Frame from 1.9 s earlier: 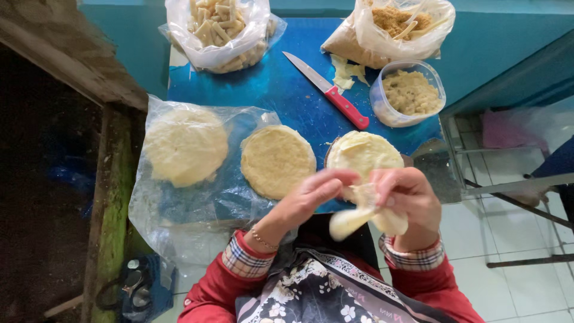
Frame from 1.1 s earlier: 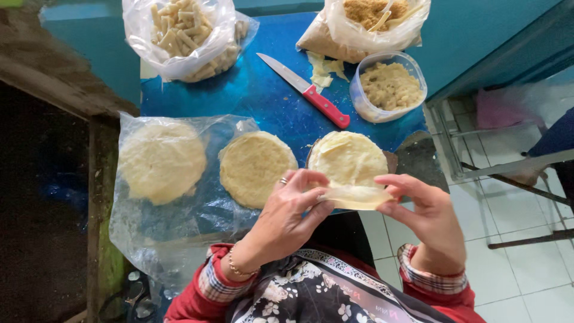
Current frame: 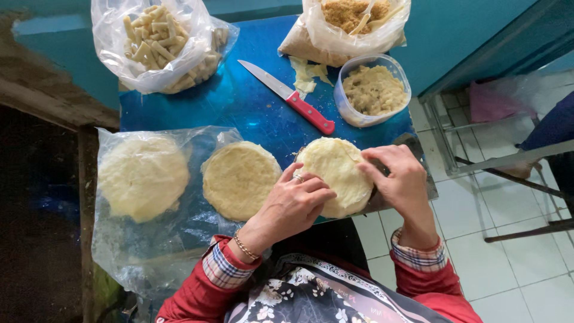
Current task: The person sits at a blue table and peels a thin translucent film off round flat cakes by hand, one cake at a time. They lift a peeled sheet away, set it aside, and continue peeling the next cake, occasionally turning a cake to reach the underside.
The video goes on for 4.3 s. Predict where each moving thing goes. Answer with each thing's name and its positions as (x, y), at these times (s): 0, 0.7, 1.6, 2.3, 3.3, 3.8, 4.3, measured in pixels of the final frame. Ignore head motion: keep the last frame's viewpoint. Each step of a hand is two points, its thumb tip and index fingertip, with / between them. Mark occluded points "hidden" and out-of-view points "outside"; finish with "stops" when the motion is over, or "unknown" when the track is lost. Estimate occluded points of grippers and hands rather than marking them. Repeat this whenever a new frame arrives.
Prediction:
thin pale round pastry sheet: (335, 176) (349, 180) (340, 194) (322, 205) (346, 202) (344, 200) (340, 207)
left hand: (323, 201)/(332, 198) (353, 177)/(347, 161) (343, 203)/(346, 172) (343, 201)/(339, 195) (341, 208)/(343, 198) (341, 204)/(344, 193) (338, 203)/(343, 187)
right hand: (362, 166)/(366, 155) (371, 169)/(374, 164) (352, 197)/(355, 189) (373, 185)/(357, 175) (359, 207)/(358, 203) (352, 202)/(342, 200) (346, 202)/(348, 195)

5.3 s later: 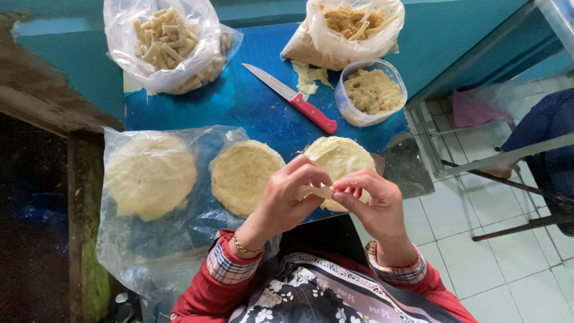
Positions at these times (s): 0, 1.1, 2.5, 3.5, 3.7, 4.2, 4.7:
thin pale round pastry sheet: (320, 192) (321, 190) (355, 209) (359, 209) (356, 205) (353, 195) (346, 196)
left hand: (324, 194)/(326, 181) (331, 192)/(323, 182) (341, 196)/(342, 187) (339, 202)/(337, 198) (340, 194)/(339, 192) (337, 179)/(335, 179) (327, 174)/(325, 174)
right hand: (335, 197)/(338, 188) (338, 194)/(351, 183) (362, 191)/(362, 184) (364, 199)/(363, 192) (366, 200)/(364, 191) (362, 181)/(360, 175) (356, 182)/(357, 176)

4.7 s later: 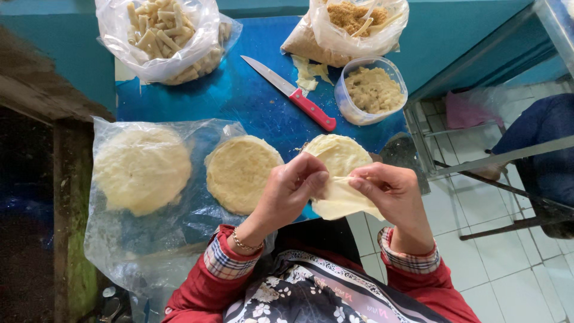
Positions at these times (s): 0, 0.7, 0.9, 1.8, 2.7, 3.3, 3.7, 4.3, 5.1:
thin pale round pastry sheet: (344, 198) (337, 175) (337, 173) (335, 177) stops
thin yellowish round pastry sheet: (243, 173) (243, 173) (243, 173) (243, 173) (243, 173) (243, 173) (243, 173) (244, 174) (255, 175)
left hand: (324, 175)/(323, 175) (315, 157)/(312, 141) (309, 152)/(308, 140) (321, 188)/(324, 166) (286, 207)/(281, 198) (279, 203)/(272, 200) (275, 192)/(270, 195) (277, 196)/(269, 196) (245, 163)/(242, 164)
right hand: (354, 183)/(355, 177) (340, 141)/(343, 137) (337, 138)/(342, 133) (361, 147)/(363, 138) (311, 169)/(311, 162) (306, 187)/(306, 180) (313, 189)/(313, 183) (313, 189)/(313, 183) (284, 218)/(275, 201)

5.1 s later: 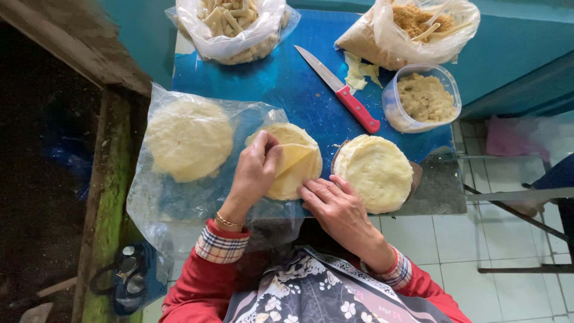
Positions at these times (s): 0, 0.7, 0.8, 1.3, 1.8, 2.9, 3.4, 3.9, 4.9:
thin pale round pastry sheet: (375, 173) (375, 173) (375, 173) (375, 173) (375, 173) (308, 214) (354, 185) (362, 181) (375, 176)
thin yellowish round pastry sheet: (291, 158) (276, 128) (274, 121) (288, 85) (301, 175) (202, 183) (242, 178) (251, 175) (254, 177)
left hand: (279, 146)/(276, 147) (268, 95)/(263, 95) (266, 86)/(262, 85) (285, 44)/(278, 40) (287, 132)/(287, 128) (176, 150)/(173, 152) (221, 152)/(215, 147) (232, 153)/(226, 148) (240, 154)/(236, 152)
right hand: (307, 205)/(301, 187) (301, 205)/(293, 185) (302, 204)/(293, 185) (302, 203)/(297, 186) (335, 156)/(344, 130) (322, 184)/(322, 177) (372, 164)/(377, 160) (389, 161)/(391, 158) (395, 168)/(394, 146)

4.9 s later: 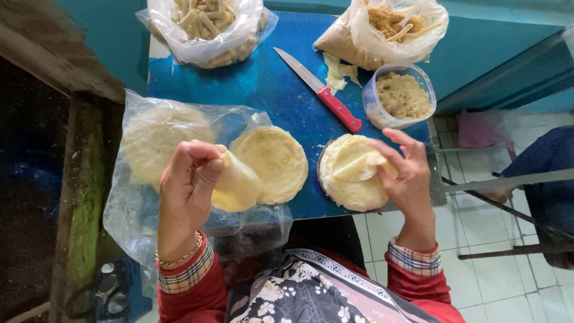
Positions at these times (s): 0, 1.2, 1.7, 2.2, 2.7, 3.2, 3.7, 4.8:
thin yellowish round pastry sheet: (235, 182) (299, 186) (289, 194) (276, 168) (273, 169) (275, 165) (274, 176) (282, 183)
left hand: (219, 160)/(215, 158) (299, 163)/(297, 157) (276, 170)/(278, 164) (254, 185)/(257, 160) (245, 186)/(255, 170) (264, 188)/(263, 184) (261, 179)/(263, 179) (270, 171)/(270, 165)
right hand: (375, 165)/(373, 144) (319, 213)/(335, 151) (301, 177)/(301, 164) (305, 138)/(305, 133) (266, 192)/(271, 182) (270, 183)/(274, 175) (279, 186)/(280, 180) (298, 173)/(299, 159)

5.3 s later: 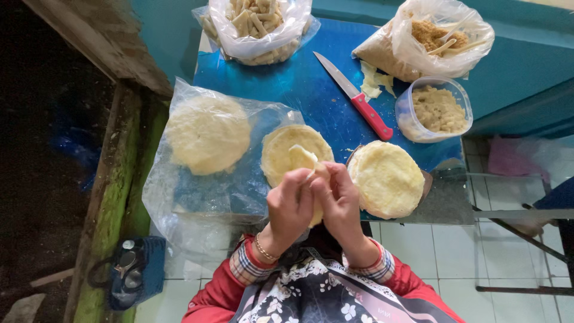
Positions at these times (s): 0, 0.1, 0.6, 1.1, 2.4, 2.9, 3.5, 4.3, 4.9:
thin yellowish round pastry sheet: (309, 179) (313, 192) (331, 172) (304, 161) (302, 158) (302, 158) (302, 158) (302, 163) (301, 167)
thin pale round pastry sheet: hidden hidden (270, 175) (203, 179) (392, 185) (383, 182) stops
left hand: (312, 179)/(305, 172) (304, 173)/(301, 172) (240, 162)/(243, 163) (172, 166)/(175, 169) (366, 180)/(374, 179) (346, 202)/(361, 198) (314, 193)/(319, 185) (282, 172)/(285, 171) (281, 179)/(286, 181)
right hand: (320, 180)/(319, 170) (322, 173)/(317, 173) (358, 156)/(355, 159) (328, 145)/(331, 137) (407, 193)/(406, 185) (396, 216)/(394, 204) (406, 202)/(405, 200) (315, 174)/(318, 169) (295, 190)/(298, 183)

